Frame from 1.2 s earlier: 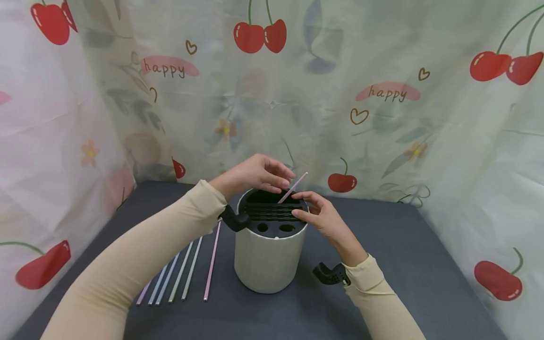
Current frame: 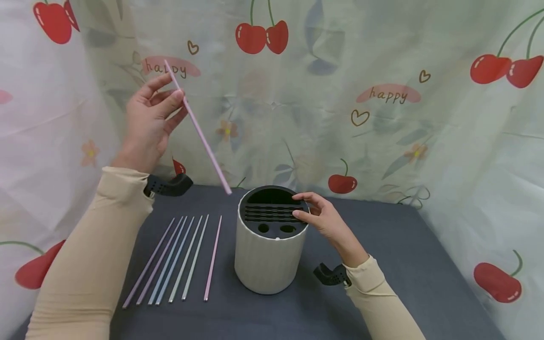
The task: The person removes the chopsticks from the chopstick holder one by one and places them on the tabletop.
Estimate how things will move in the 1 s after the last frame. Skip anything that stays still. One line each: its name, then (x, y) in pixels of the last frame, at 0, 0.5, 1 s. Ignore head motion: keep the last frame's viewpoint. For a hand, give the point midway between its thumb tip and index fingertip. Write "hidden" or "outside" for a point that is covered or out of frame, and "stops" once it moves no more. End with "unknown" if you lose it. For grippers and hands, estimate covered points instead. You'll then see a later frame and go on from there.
pink chopstick: (198, 127) (201, 238) hidden
left hand: (189, 91) (209, 197) unknown

